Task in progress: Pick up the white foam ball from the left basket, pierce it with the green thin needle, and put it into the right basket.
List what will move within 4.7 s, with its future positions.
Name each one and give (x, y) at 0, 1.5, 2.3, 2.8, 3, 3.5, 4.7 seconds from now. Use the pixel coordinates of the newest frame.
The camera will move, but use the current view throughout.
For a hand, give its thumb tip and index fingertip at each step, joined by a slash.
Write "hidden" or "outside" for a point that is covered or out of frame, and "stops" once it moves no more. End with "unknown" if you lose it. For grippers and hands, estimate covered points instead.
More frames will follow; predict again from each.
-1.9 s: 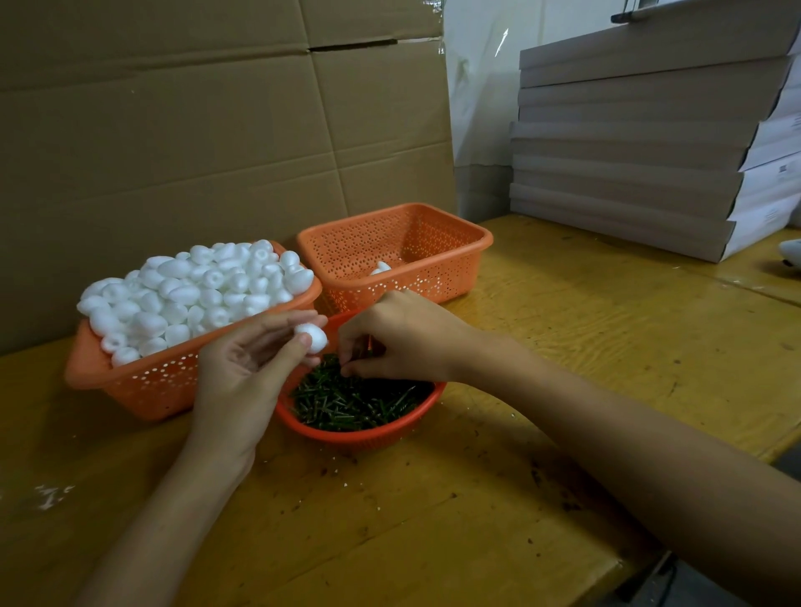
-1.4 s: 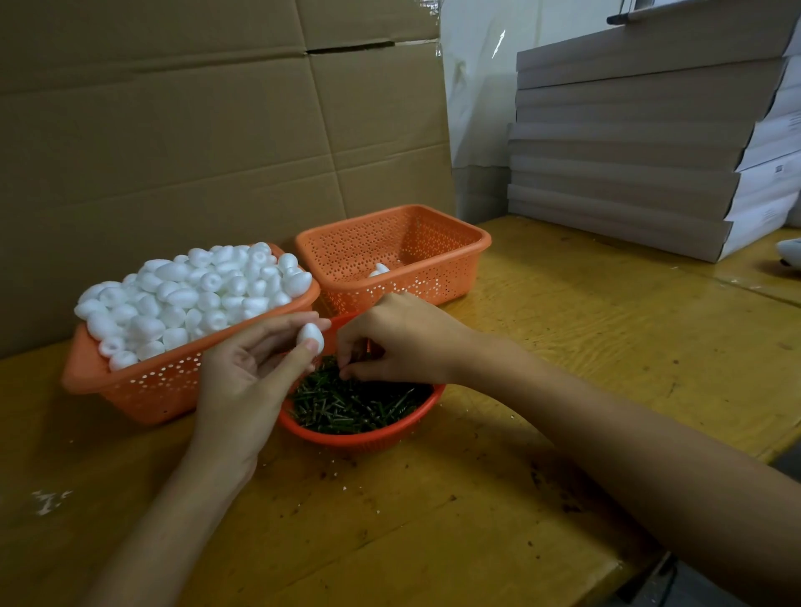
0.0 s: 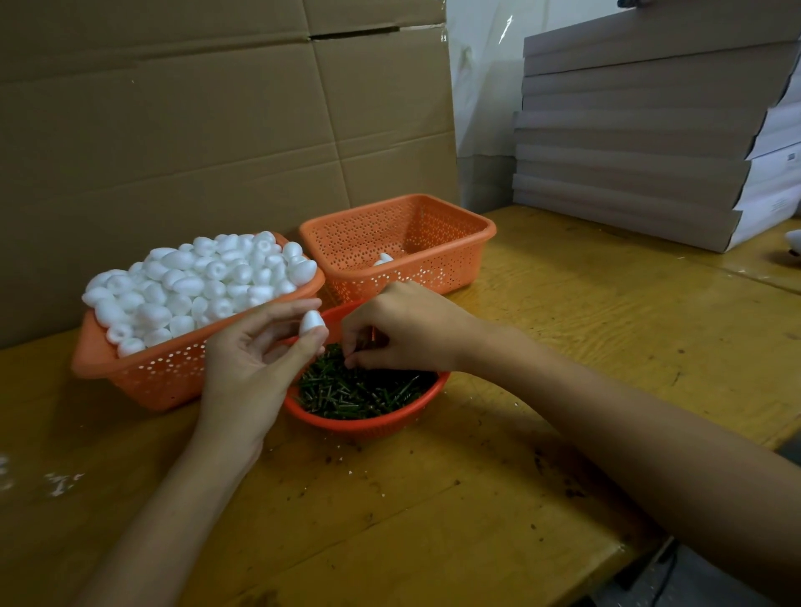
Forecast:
white foam ball: (312, 325) (306, 323) (308, 321) (294, 309) (295, 311) (289, 313) (300, 314)
thin green needle: hidden hidden (334, 334) (328, 309) (323, 310) (318, 308) (324, 311)
left hand: (326, 331)/(317, 298) (316, 326)/(312, 306) (323, 329)/(308, 302) (298, 318)/(284, 288) (300, 316)/(286, 295) (290, 312)/(272, 310) (306, 320)/(286, 309)
right hand: (349, 356)/(348, 350) (346, 343)/(340, 344) (348, 334)/(347, 317) (341, 312)/(349, 303) (334, 310)/(337, 303) stops

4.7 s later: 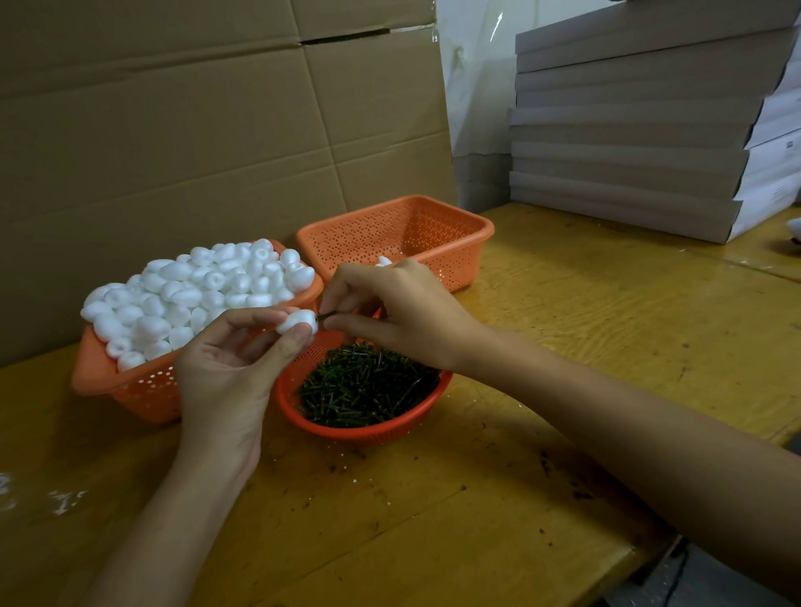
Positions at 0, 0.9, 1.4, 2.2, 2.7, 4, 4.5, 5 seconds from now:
thin green needle: (323, 318) (319, 324) (321, 325) (318, 337) stops
left hand: (305, 329)/(284, 318) (308, 329)/(288, 320) (306, 335)/(288, 319) (303, 325)/(285, 299) (299, 321)/(281, 299) (310, 312)/(285, 298) (302, 322)/(290, 297) (299, 318)/(287, 300)
right hand: (337, 319)/(337, 305) (330, 322)/(335, 320) (329, 324)/(335, 323) (329, 342)/(326, 344) (330, 338)/(325, 340) (335, 333)/(334, 333) stops

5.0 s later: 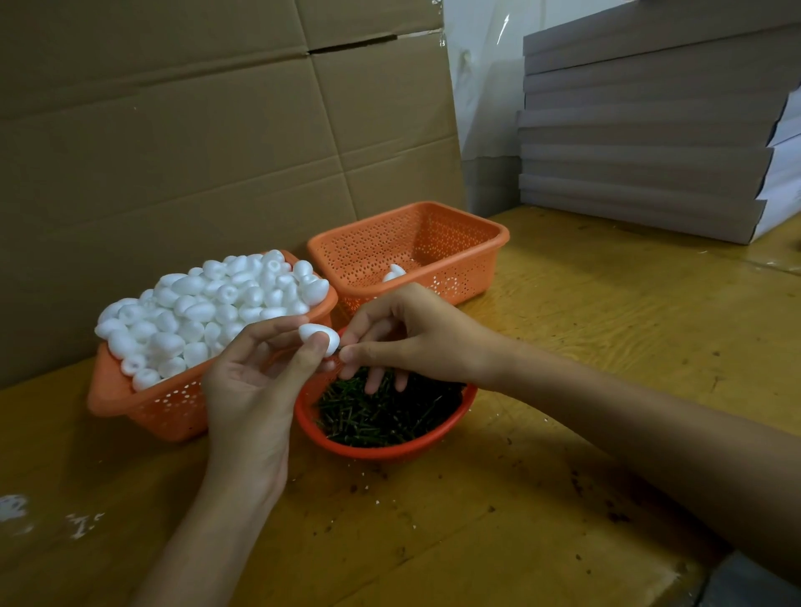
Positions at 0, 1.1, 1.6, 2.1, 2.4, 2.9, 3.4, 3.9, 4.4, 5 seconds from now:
white foam ball: (319, 338) (325, 338) (337, 325) (348, 322) (349, 321) (377, 268) (418, 251) hidden hidden hidden
thin green needle: (339, 350) (344, 349) (354, 339) (366, 349) (367, 350) (392, 283) (432, 261) hidden hidden hidden
left hand: (319, 336)/(305, 317) (327, 341)/(309, 323) (350, 344)/(321, 292) (378, 365)/(366, 294) (378, 365)/(365, 292) (319, 335)/(287, 282) (274, 349)/(243, 352) (271, 363)/(237, 351) (262, 361)/(243, 348) (270, 347)/(235, 308)
right hand: (352, 350)/(349, 352) (352, 347)/(353, 349) (357, 344)/(360, 346) (368, 337)/(368, 337) (370, 336)/(368, 337) (391, 291)/(394, 296) (431, 258)/(433, 257) (428, 252)/(427, 253) (419, 258)/(418, 260) (414, 262)/(415, 266)

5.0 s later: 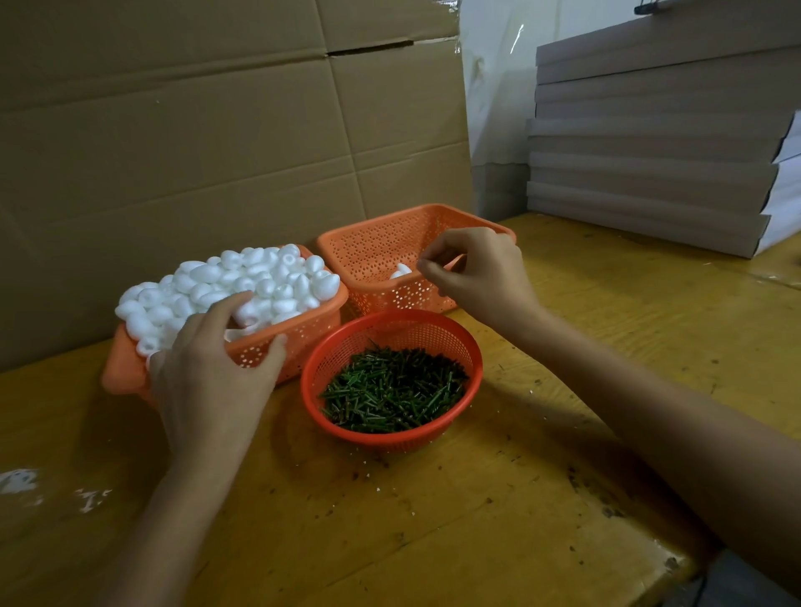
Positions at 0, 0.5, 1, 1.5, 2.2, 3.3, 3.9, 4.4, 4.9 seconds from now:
white foam ball: (233, 334) (375, 340) (394, 357) (390, 353) (381, 353) (346, 364) (360, 359) (354, 357) (351, 343)
left hand: (279, 336)/(247, 297) (385, 349)/(381, 317) (404, 359)/(404, 341) (404, 360)/(396, 342) (394, 367)/(385, 339) (376, 355)/(392, 341) (375, 358)/(393, 358) (373, 362)/(393, 323) (360, 350)/(380, 308)
right hand: (422, 260)/(423, 264) (392, 316)/(387, 316) (395, 384)/(399, 370) (400, 381)/(401, 370) (393, 377)/(388, 363) (395, 377)/(373, 369) (391, 379)/(377, 371) stops

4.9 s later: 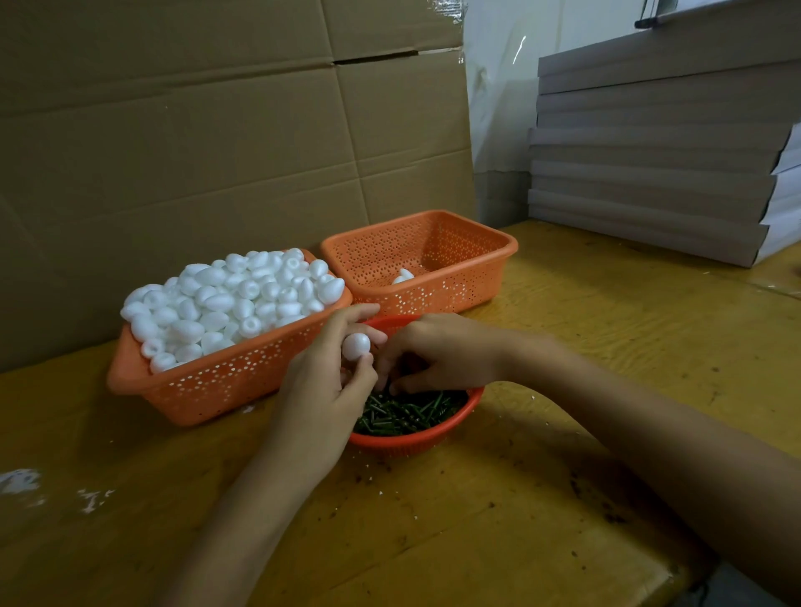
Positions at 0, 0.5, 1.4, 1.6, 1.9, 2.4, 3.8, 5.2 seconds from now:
white foam ball: (355, 347) (367, 351) (368, 345) (368, 345) (371, 345) stops
left hand: (364, 354)/(384, 312) (380, 363)/(389, 342) (376, 358)/(383, 328) (377, 360)/(384, 330) (378, 359)/(382, 330) (377, 355)/(382, 327) (388, 366)/(378, 339) (387, 368)/(382, 331)

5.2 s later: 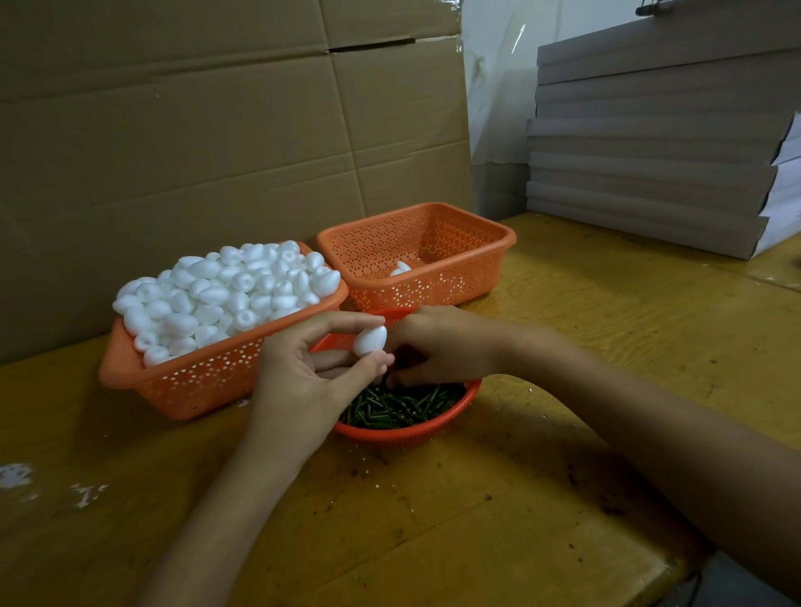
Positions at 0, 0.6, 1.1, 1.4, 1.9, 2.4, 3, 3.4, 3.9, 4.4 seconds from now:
white foam ball: (370, 340) (362, 337) (365, 338) (363, 343) (361, 340) (373, 332) (373, 332) (365, 333) (361, 330) (353, 327)
left hand: (384, 361)/(379, 324) (376, 350)/(370, 327) (375, 348)/(375, 312) (378, 357)/(378, 335) (374, 353)/(373, 333) (377, 333)/(376, 311) (377, 334)/(373, 309) (363, 338)/(366, 322) (353, 317)/(364, 311) (342, 309)/(357, 314)

